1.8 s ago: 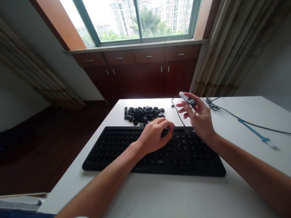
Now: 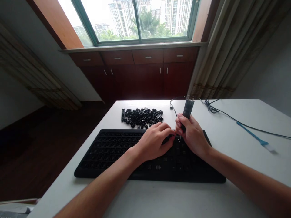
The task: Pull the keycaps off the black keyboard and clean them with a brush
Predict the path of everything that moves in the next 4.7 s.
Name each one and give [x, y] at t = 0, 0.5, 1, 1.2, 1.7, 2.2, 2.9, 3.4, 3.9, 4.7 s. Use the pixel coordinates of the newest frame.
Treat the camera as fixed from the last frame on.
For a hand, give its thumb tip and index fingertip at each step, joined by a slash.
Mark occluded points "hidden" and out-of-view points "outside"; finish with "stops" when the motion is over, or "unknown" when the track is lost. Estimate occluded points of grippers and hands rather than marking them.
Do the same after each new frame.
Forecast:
dark gray keycap puller: [187, 113] [186, 125] [188, 114] [186, 116] [185, 115] [187, 114] [190, 118] [176, 122] [173, 115] hidden
left hand: [173, 138]/[177, 136] [171, 139]/[174, 138] [169, 140]/[177, 139] [168, 138]/[177, 139] [168, 137]/[176, 139] [169, 137]/[176, 139] [175, 142]/[177, 139] [177, 142]/[179, 134] [176, 140]/[181, 133] [180, 140]/[185, 133]
right hand: [177, 114]/[181, 121] [177, 127]/[178, 135] [179, 115]/[182, 124] [177, 118]/[178, 124] [178, 118]/[179, 125] [178, 117]/[181, 126] [178, 122]/[180, 127] [169, 127]/[174, 129] [165, 118]/[170, 126] unknown

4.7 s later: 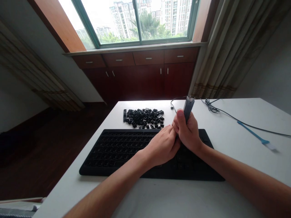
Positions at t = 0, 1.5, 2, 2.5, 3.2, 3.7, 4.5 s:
dark gray keycap puller: hidden hidden [186, 111] [176, 112] [176, 110] [178, 111] [189, 110]
left hand: [181, 139]/[185, 133] [172, 135]/[175, 134] stops

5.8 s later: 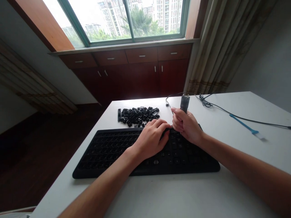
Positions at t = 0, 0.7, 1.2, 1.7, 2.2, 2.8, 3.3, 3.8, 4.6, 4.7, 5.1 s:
dark gray keycap puller: [184, 108] [179, 109] [174, 116] [177, 117] [191, 106] [189, 105] [175, 111] [177, 111] [193, 105] [191, 105] [182, 107]
left hand: [169, 132]/[173, 128] [172, 130]/[174, 127] [196, 137]/[182, 124] [195, 139]/[185, 126] [190, 145]/[180, 126] [184, 141]/[179, 130] [185, 142]/[176, 127] [184, 140]/[178, 127] [176, 136]/[174, 134] [172, 131]/[170, 130] [153, 119]/[153, 117]
right hand: [173, 109]/[184, 121] [170, 111]/[177, 126] [162, 122]/[171, 129] [164, 119]/[174, 129] [175, 107]/[186, 124] [175, 107]/[185, 122] [164, 118]/[175, 128] [165, 119]/[176, 127] [177, 108]/[187, 119] [175, 107]/[185, 119] [172, 108]/[175, 116]

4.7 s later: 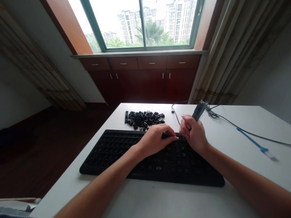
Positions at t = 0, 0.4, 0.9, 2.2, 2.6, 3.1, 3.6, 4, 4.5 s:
dark gray keycap puller: [197, 114] [189, 115] [193, 109] [193, 121] [191, 123] [196, 128] [198, 128] [203, 131] [202, 122]
left hand: [176, 138]/[174, 136] [158, 124]/[159, 122] [189, 163]/[184, 148] [185, 157]/[177, 145] [196, 169]/[184, 135] [200, 167]/[191, 133] [205, 165]/[193, 129] [209, 162]/[194, 129] [205, 169]/[186, 130]
right hand: [182, 115]/[190, 127] [178, 115]/[180, 123] [185, 110]/[185, 114] [180, 119]/[188, 133] [177, 125]/[185, 139] [179, 127]/[187, 143] [181, 126]/[190, 142] [182, 127]/[191, 143] [185, 122]/[194, 135]

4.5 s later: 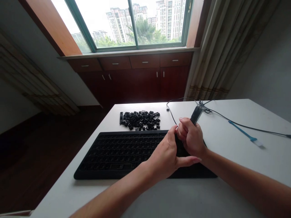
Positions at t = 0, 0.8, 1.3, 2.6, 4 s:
dark gray keycap puller: [195, 117] [201, 117] [200, 116] [200, 114] [179, 124]
left hand: [200, 163]/[181, 127] [194, 162]/[182, 129] [173, 141]/[171, 138] [181, 175]/[178, 127] [196, 160]/[181, 125]
right hand: [179, 119]/[188, 131] [184, 116]/[192, 130] [183, 116]/[192, 128] [182, 115]/[193, 128] [166, 126]/[176, 138]

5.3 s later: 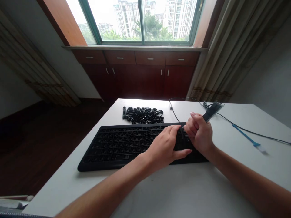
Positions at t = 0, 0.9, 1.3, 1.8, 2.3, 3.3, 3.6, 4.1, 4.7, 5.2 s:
dark gray keycap puller: [208, 115] [199, 118] [200, 115] [194, 115] [184, 114] [191, 116] [197, 113] [197, 111] [189, 122] [207, 111]
left hand: [191, 151]/[184, 129] [158, 119]/[158, 114] [181, 145]/[179, 132] [179, 145]/[178, 136] [182, 146]/[170, 118] [199, 146]/[184, 119] [194, 147]/[181, 121] [182, 143]/[176, 128] [179, 145]/[179, 131] [180, 140]/[179, 133]
right hand: [190, 113]/[198, 128] [186, 118]/[185, 121] [189, 112]/[193, 126] [182, 111]/[186, 124] [170, 117]/[177, 126] [175, 114]/[181, 128] [179, 109]/[186, 125] [180, 109]/[189, 123] [172, 120]/[179, 134] [187, 107]/[194, 121]

